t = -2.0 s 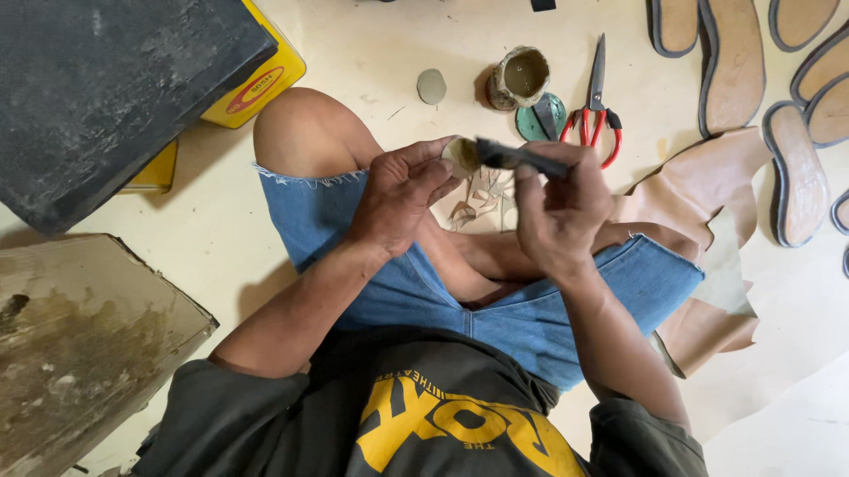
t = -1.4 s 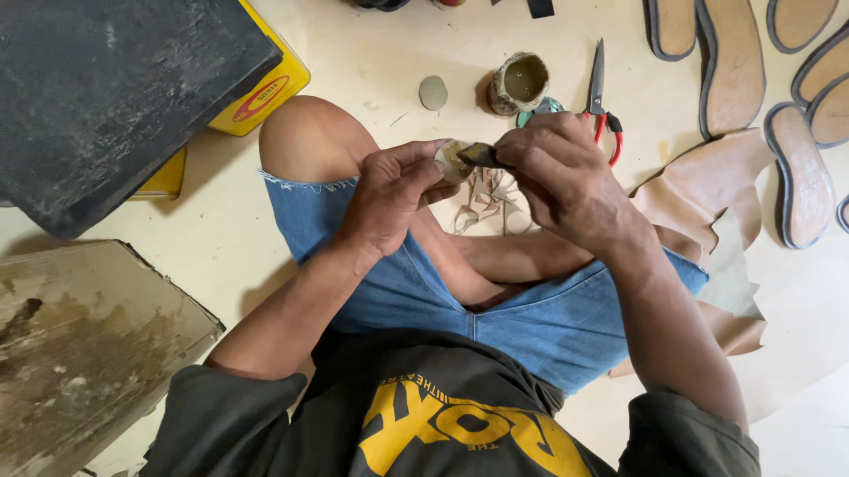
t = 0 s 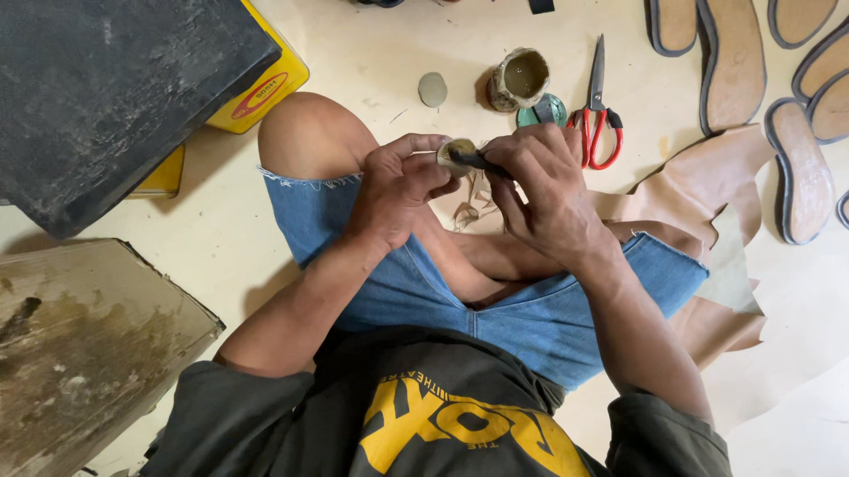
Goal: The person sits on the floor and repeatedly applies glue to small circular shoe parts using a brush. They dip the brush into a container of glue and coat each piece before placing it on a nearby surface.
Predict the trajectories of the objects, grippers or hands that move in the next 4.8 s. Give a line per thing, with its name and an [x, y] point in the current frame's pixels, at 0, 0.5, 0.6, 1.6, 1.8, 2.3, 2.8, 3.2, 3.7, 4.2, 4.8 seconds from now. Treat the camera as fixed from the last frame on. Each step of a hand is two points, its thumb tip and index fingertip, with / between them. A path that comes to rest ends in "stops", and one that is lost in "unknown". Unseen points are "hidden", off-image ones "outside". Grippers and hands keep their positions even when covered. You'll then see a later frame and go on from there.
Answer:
black glue brush: [483, 163] [488, 155] [485, 159] [478, 163] [473, 173] [482, 160] [493, 170] [488, 179] [507, 164] [521, 150] [512, 160]
small round leather piece: [456, 156] [461, 150] [464, 153] [461, 155] [460, 163] [454, 155] [449, 146] [452, 142] [454, 138] [459, 148] [461, 145]
left hand: [451, 171]/[450, 140] [459, 166]/[455, 135] [462, 173]/[458, 137] [451, 147]/[451, 129] [453, 155]/[454, 137] [445, 155]/[451, 135] [443, 148]/[444, 127] [445, 147]/[442, 125] [443, 145]/[438, 126] [448, 153]/[444, 134] [449, 153]/[445, 133]
right hand: [492, 163]/[489, 165] [498, 159]/[497, 155] [492, 159]/[492, 157] [492, 167]/[490, 174] [486, 180]/[488, 188] [499, 169]/[499, 163] [506, 171]/[506, 172] [500, 183]/[500, 186] [506, 180]/[505, 177] [527, 152]/[530, 140] [521, 169]/[525, 162]

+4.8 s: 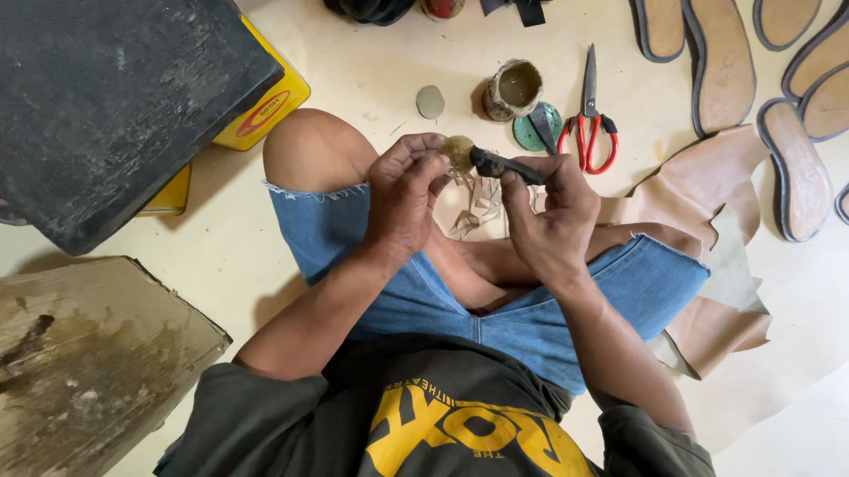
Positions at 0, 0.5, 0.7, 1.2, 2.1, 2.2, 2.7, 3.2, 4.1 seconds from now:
black glue brush: [507, 166] [496, 148] [503, 161] [476, 172] [519, 201] [514, 179] [516, 196] [564, 174] [548, 193]
small round leather piece: [458, 154] [474, 172] [465, 163] [470, 163] [457, 170] [463, 171] [458, 162] [263, 69] outside
left hand: [446, 162]/[442, 142] [464, 172]/[463, 152] [458, 169]/[456, 151] [446, 171]/[459, 151] [445, 168]/[448, 156] [452, 170]/[455, 158] [446, 160]/[447, 148] [238, 73]/[225, 49] outside
right hand: [516, 174]/[520, 167] [504, 152]/[506, 146] [513, 159]/[515, 152] [493, 173]/[488, 173] [518, 205]/[516, 197] [515, 191]/[515, 178] [510, 200]/[509, 192] [563, 178]/[565, 171] [559, 194]/[559, 195]

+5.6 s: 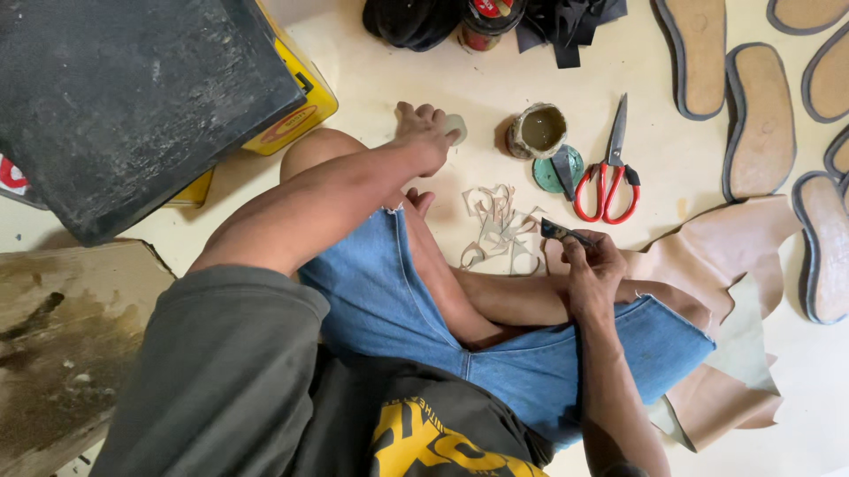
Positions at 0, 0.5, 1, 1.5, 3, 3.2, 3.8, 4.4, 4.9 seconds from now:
black glue brush: [566, 235] [584, 219] [568, 84] [563, 145] [487, 210] [491, 189] [469, 205] [492, 206] [471, 218]
small round leather piece: [454, 129] [452, 113] [403, 194] [437, 197] [454, 187] [460, 198] [445, 196] [444, 192] [445, 185]
left hand: [428, 146]/[456, 129] [436, 144]/[452, 114] [401, 197]/[403, 185] [434, 199]/[432, 172] [448, 201]/[456, 168] [455, 208]/[464, 176] [437, 207]/[449, 183] [433, 204]/[446, 176] [437, 197]/[446, 167]
right hand: [571, 241]/[573, 236] [582, 219]/[588, 213] [561, 103]/[567, 99] [565, 156]/[569, 148] [496, 212]/[495, 204] [499, 192]/[499, 185] [485, 211]/[485, 201] [492, 219]/[493, 210] [483, 222]/[486, 217]

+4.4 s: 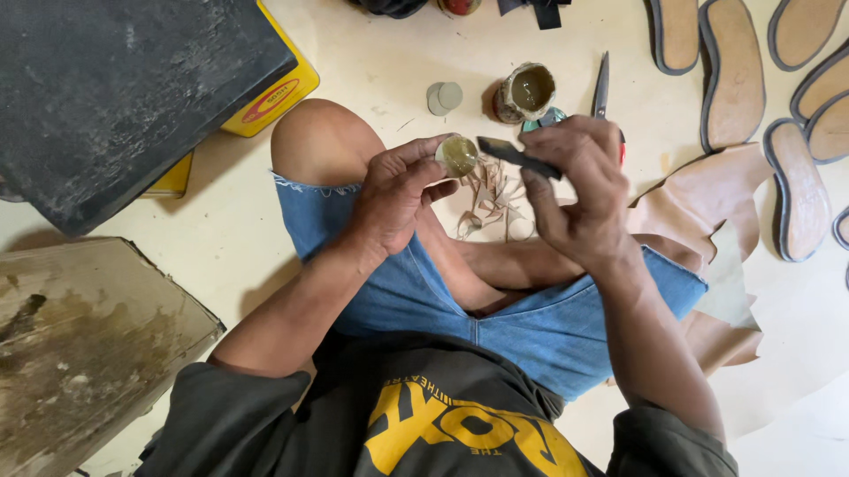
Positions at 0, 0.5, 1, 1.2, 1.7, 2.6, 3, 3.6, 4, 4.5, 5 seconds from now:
black glue brush: [519, 158] [499, 171] [476, 158] [472, 159] [473, 165] [468, 167] [509, 173] [482, 162] [482, 181] [526, 154] [535, 140]
left hand: [447, 167]/[458, 138] [453, 158]/[458, 129] [454, 174]/[460, 139] [451, 175]/[455, 140] [452, 173]/[446, 136] [446, 149]/[443, 125] [439, 159]/[432, 131] [443, 157]/[427, 129] [436, 148]/[414, 128] [443, 156]/[420, 140] [444, 163]/[420, 144]
right hand: [520, 170]/[520, 162] [512, 174]/[513, 169] [493, 160]/[491, 161] [491, 166]/[484, 167] [494, 174]/[487, 177] [485, 174]/[482, 177] [515, 178]/[507, 178] [503, 175]/[500, 169] [497, 188]/[495, 189] [534, 155]/[529, 149] [534, 145]/[534, 141]

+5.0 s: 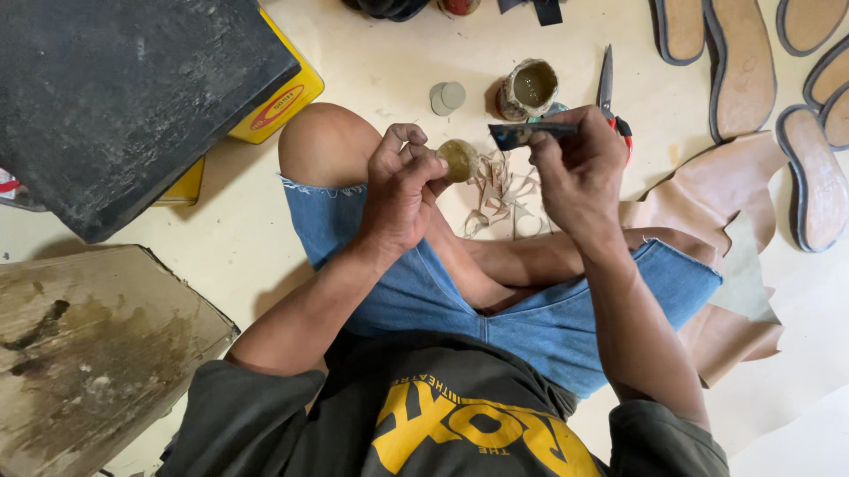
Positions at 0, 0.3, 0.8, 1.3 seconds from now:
black glue brush: [532, 133] [522, 127] [510, 160] [487, 153]
right hand: [531, 137]/[531, 133] [525, 132]/[526, 126] [519, 164]/[517, 158] [499, 155]/[497, 148]

